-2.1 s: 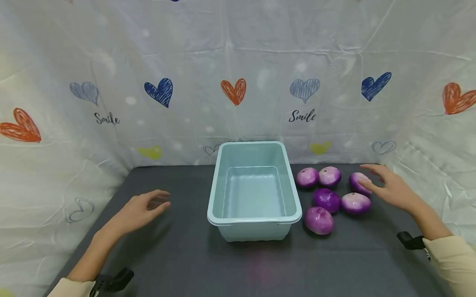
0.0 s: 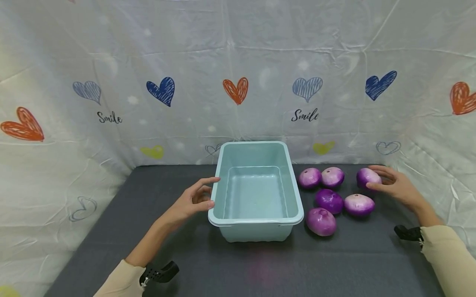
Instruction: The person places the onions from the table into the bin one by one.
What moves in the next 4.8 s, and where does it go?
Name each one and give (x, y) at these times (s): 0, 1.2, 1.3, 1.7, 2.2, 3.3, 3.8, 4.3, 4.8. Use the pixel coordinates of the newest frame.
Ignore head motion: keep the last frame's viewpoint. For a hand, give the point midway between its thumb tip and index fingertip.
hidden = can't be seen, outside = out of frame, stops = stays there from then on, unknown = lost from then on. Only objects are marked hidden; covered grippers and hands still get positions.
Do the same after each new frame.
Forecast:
purple onion: (369, 179) (344, 169) (341, 169) (328, 168) (305, 161) (269, 210) stops
right hand: (350, 175) (329, 166) (326, 166) (313, 164) (291, 159) (280, 159) (310, 166) (330, 176) (344, 186)

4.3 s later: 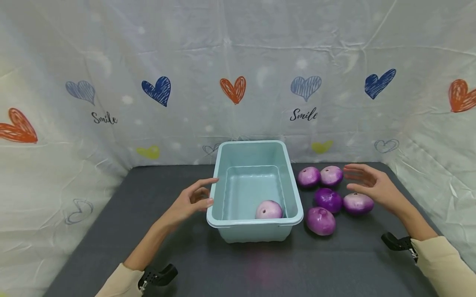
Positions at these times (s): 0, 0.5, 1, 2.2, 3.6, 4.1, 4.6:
purple onion: (358, 203) (358, 203) (358, 203) (360, 198) (336, 173) (319, 163) (304, 160)
right hand: (329, 175) (344, 185) (349, 194) (346, 194) (322, 169) (307, 160) (292, 158)

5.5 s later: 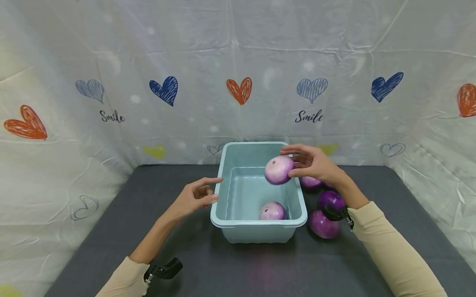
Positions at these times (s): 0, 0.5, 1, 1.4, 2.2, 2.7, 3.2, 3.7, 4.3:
purple onion: (280, 170) (247, 184) stops
purple onion: (335, 180) (335, 180) (335, 180) (335, 180) (335, 180) (335, 180) (336, 179) (341, 177) (349, 175)
right hand: (271, 162) (288, 162) (311, 167) (323, 172) (331, 173) (325, 173) (319, 175) (325, 173) (334, 173)

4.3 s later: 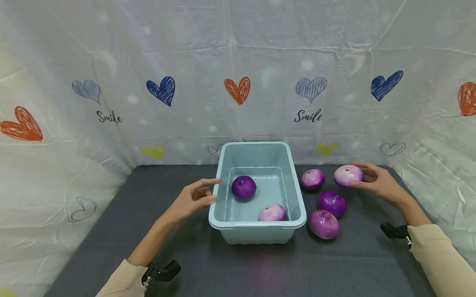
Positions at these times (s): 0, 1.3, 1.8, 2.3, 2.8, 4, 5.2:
purple onion: (349, 176) (329, 169) (313, 160) (289, 158) (275, 161) (259, 199) (259, 199)
right hand: (333, 173) (316, 166) (300, 157) (277, 155) (264, 156) (315, 168) (319, 194)

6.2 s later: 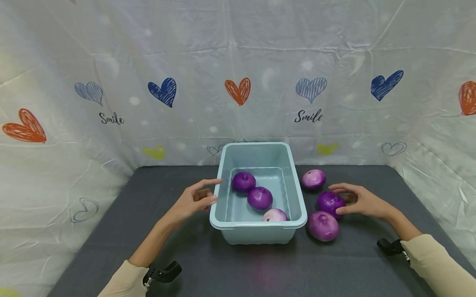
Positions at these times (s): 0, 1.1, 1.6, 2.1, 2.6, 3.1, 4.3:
purple onion: (331, 204) (342, 190) (340, 179) (332, 173) (317, 167) (302, 164) (268, 187)
right hand: (315, 197) (324, 184) (324, 174) (316, 167) (302, 162) (287, 159) (273, 159)

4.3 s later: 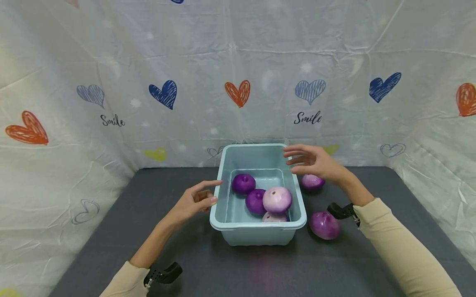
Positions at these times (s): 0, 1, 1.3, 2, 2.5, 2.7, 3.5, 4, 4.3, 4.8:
purple onion: (313, 181) (313, 181) (313, 181) (313, 181) (314, 180) (314, 180) (327, 177) (331, 174) (331, 173) (328, 168)
right hand: (273, 160) (302, 168) (307, 170) (302, 175) (300, 177) (300, 177) (314, 175) (320, 173) (321, 172) (319, 167)

